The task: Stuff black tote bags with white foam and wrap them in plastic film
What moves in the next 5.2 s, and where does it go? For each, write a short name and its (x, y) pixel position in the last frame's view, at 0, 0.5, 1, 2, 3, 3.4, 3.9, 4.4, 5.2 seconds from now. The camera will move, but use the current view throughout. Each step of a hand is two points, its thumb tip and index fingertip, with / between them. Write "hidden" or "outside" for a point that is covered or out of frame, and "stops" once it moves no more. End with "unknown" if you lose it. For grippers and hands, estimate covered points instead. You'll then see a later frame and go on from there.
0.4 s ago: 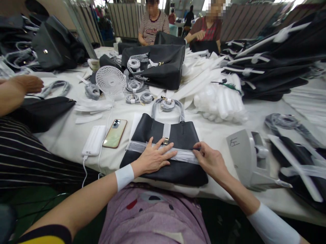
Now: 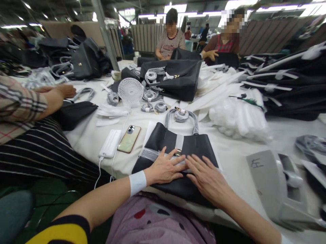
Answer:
black tote bag with gold clasp: (177, 164) (178, 163) (176, 163) (173, 164) (173, 163) (174, 163) (173, 164) (170, 166) (170, 166)
translucent plastic film strip: (176, 161) (175, 162) (174, 160) (169, 161) (173, 163) (173, 163) (174, 163) (171, 164) (171, 164)
left hand: (183, 177)/(191, 166) (160, 134)/(156, 130) (155, 131)/(153, 134) (201, 198)/(204, 168) (203, 193)/(201, 165) (204, 193)/(211, 173) (208, 195)/(215, 176) (205, 192)/(215, 179) (211, 199)/(216, 180)
right hand: (191, 172)/(186, 161) (191, 174)/(185, 162) (190, 174)/(185, 162) (189, 179)/(186, 164) (211, 172)/(216, 181) (216, 172)/(219, 183) (220, 172)/(219, 182) (234, 172)/(229, 173) outside

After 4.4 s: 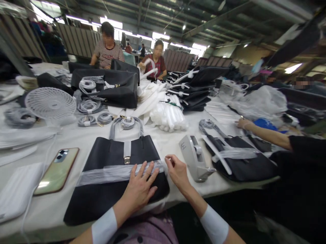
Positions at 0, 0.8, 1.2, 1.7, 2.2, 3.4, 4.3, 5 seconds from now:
black tote bag with gold clasp: (120, 176) (120, 176) (118, 178) (121, 175) hidden (121, 174) (131, 170) (128, 169)
translucent plastic film strip: (120, 174) (120, 173) (119, 174) (121, 173) (121, 172) (122, 173) (134, 166) (128, 165)
right hand: (168, 158)/(167, 159) (211, 163)/(212, 165) (213, 180)/(211, 183) (191, 181)/(190, 184) (158, 163)/(165, 170) (164, 161)/(167, 165) (158, 151)/(159, 151) (153, 149)/(156, 157)

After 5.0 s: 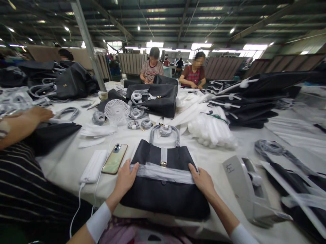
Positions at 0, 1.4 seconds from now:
black tote bag with gold clasp: (164, 178) (164, 193)
translucent plastic film strip: (164, 174) (164, 185)
left hand: (137, 163)/(133, 159) (136, 172)/(131, 169)
right hand: (190, 164)/(193, 175) outside

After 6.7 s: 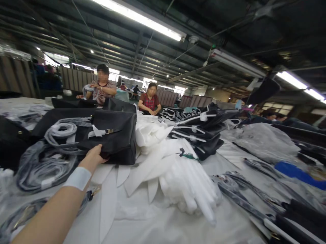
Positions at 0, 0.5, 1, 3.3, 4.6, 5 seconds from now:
black tote bag with gold clasp: hidden (64, 125) hidden hidden hidden outside

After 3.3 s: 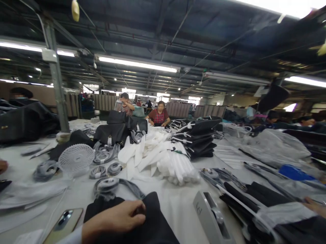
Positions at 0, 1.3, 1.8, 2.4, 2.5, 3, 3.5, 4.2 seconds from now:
black tote bag with gold clasp: (135, 224) (131, 225) (132, 225) (134, 227) (133, 231) (136, 234) (128, 237) (125, 237)
left hand: (145, 198)/(147, 194) (93, 199)/(97, 208) (110, 206)/(108, 194) unknown

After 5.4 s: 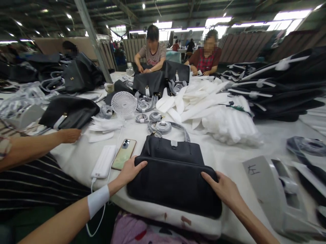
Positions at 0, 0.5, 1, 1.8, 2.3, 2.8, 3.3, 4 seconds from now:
left hand: (146, 161)/(142, 161) (158, 155)/(150, 155) (153, 155)/(149, 156) (152, 155)/(156, 144) (163, 162)/(162, 148) (166, 182)/(156, 170) (165, 171)/(159, 167) (142, 165)/(144, 156)
right hand: (202, 170)/(206, 171) (181, 187)/(188, 176) (181, 182)/(189, 170) (178, 178)/(187, 166) (178, 182)/(186, 172) (222, 163)/(209, 167) (196, 138)/(190, 142) (202, 166)/(203, 167)

